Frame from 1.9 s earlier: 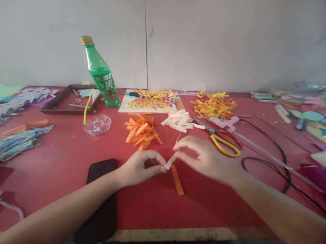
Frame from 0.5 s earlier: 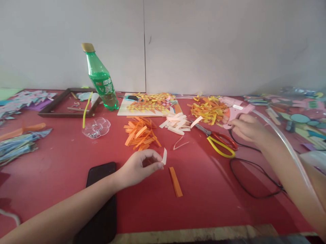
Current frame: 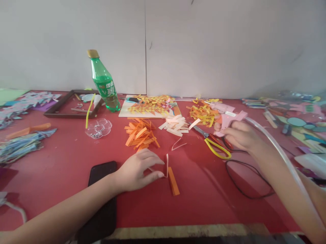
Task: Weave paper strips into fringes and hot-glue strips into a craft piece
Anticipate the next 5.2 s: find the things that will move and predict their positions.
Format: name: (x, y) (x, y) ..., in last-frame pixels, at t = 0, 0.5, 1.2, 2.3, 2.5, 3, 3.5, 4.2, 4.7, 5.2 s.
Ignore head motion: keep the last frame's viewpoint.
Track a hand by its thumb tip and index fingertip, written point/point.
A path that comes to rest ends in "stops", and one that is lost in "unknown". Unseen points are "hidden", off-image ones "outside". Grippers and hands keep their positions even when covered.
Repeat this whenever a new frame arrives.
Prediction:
pink hot glue gun: (228, 115) (214, 133) (211, 140) (229, 143) stops
small yellow paper scrap: hidden hidden hidden hidden hidden (163, 152) (163, 148) (188, 165) (197, 137) (202, 119)
left hand: (162, 174)/(164, 167) (210, 142)/(190, 126) (179, 140)/(182, 137) (166, 155)/(170, 151) (166, 156)/(170, 140) (151, 148)/(156, 141) (151, 154)/(161, 153) (159, 164)/(170, 170) (157, 163)/(168, 169) (156, 162)/(168, 167)
right hand: (218, 131)/(220, 128) (205, 156)/(206, 155) (207, 154)/(203, 151) (192, 139)/(192, 144) (193, 138)/(194, 143) (175, 147)/(168, 150) (163, 149)/(163, 151) (189, 165)/(186, 168) (196, 138)/(194, 142) (198, 121)/(196, 119)

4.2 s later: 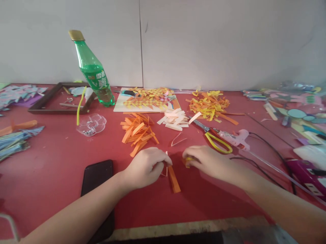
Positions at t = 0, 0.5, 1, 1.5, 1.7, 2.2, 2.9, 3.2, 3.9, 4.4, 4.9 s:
pale pink paper strip: (194, 118) (194, 118) (194, 118) (194, 118) (194, 118) (194, 118) (194, 118) (194, 118) (191, 114) (193, 126) (188, 130)
small yellow paper scrap: (188, 161) (197, 131) (203, 112) hidden hidden hidden hidden hidden hidden hidden hidden
left hand: (158, 161)/(170, 167) (156, 161)/(168, 166) (156, 160)/(168, 165) (156, 159)/(168, 164) (156, 159)/(168, 164) (156, 158)/(167, 163) (156, 157)/(167, 162) (155, 157)/(166, 162) (155, 156)/(165, 160) (165, 179)/(163, 171) (161, 169)/(160, 173)
right hand: (189, 160)/(186, 164) (197, 133)/(195, 136) (198, 115)/(196, 113) (196, 106)/(200, 110) (194, 109)/(203, 118) (194, 97)/(191, 108) (216, 126)/(215, 129) (201, 129)/(205, 127) (190, 117)/(190, 120) (194, 121)/(200, 122) (189, 126)/(192, 122)

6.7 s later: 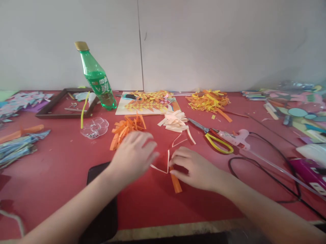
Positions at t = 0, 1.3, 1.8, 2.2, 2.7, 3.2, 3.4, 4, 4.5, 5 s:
folded orange paper strip: hidden hidden hidden (155, 129) (157, 148) (184, 172) stops
folded orange paper strip: hidden hidden hidden hidden hidden hidden hidden hidden (185, 150) (194, 165)
left hand: (157, 154)/(154, 148) (164, 167)/(162, 167) (159, 160)/(160, 164) (147, 141)/(147, 139) (156, 147)/(154, 151) (143, 143)/(144, 138) (140, 143)/(140, 138) (140, 149)/(141, 151) (144, 145)/(140, 148) (163, 167)/(162, 169)
right hand: (173, 170)/(172, 170) (142, 128)/(142, 131) (144, 128)/(143, 132) (158, 123)/(157, 123) (158, 153)/(158, 154) (182, 163)/(186, 163) (176, 152)/(179, 155) (145, 131)/(143, 134) (181, 138)/(180, 139) (186, 149)/(187, 150)

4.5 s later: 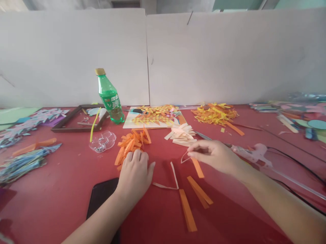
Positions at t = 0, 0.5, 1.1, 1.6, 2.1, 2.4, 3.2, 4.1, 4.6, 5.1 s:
pink hot glue gun: (253, 154) (253, 154) (253, 154) (253, 154) (253, 154) (253, 154) (253, 154) (253, 154) (280, 131) (219, 155)
pale pink paper strip: (177, 188) (177, 188) (173, 170) (173, 177) (167, 173) (166, 178) (166, 172) (166, 170) (164, 164) (161, 158)
folded orange paper strip: (200, 192) (200, 192) (200, 192) (200, 192) (200, 192) (198, 192) (198, 162) (205, 190) stops
folded orange paper strip: (197, 167) (173, 189) stops
left hand: (150, 161)/(147, 164) (173, 187)/(171, 189) (168, 175)/(168, 178) (175, 179)/(173, 182) (172, 173)/(165, 166) (171, 173)/(162, 164) (164, 169)/(165, 162) (165, 167)/(164, 161) (164, 165)/(163, 157) (163, 164)/(163, 154)
right hand: (190, 153)/(189, 154) (197, 166)/(198, 167) (206, 209)/(187, 179) (174, 167)/(175, 155) (196, 204)/(187, 173) (204, 193)/(192, 188) (200, 165)/(194, 160) (263, 152)/(242, 147) (246, 139)/(250, 147) (211, 170)/(207, 169)

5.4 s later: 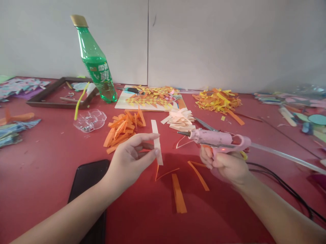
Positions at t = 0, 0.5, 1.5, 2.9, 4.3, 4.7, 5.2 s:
pink hot glue gun: (219, 140) (217, 138) (214, 159) (223, 154) (243, 133) (221, 123) (223, 129)
pale pink paper strip: (157, 142) (156, 142) (158, 135) (160, 139) (156, 144) stops
left hand: (157, 149)/(158, 137) (158, 149)/(157, 137) (158, 154)/(160, 137) (159, 155)/(163, 141) (154, 142)/(157, 139) stops
right hand: (212, 162)/(213, 160) (209, 157)/(205, 154) (200, 168)/(197, 167) (205, 163)/(205, 162) (238, 138)/(249, 155) (220, 124)/(233, 137) (225, 130)/(236, 141)

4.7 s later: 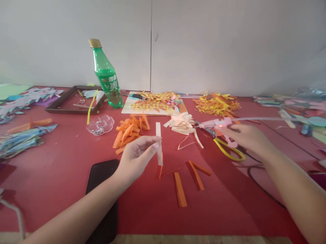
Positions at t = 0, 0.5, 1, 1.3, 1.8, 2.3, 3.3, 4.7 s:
pink hot glue gun: (219, 126) (222, 131) stops
pale pink paper strip: (159, 144) (159, 144) (164, 152) (170, 162) (176, 162) (173, 162) (160, 152) (147, 139)
left hand: (158, 143)/(160, 140) (158, 142)/(161, 139) (164, 154)/(165, 146) (170, 165)/(171, 151) (173, 169)/(171, 147) (174, 167)/(171, 148) (160, 157)/(164, 147) (143, 127)/(149, 132)
right hand: (218, 127)/(230, 139) (223, 133)/(234, 143) (179, 150)/(178, 148) (180, 159)/(174, 150) (189, 157)/(180, 148) (179, 165)/(174, 162) (176, 146)/(171, 148) (187, 133)/(177, 133)

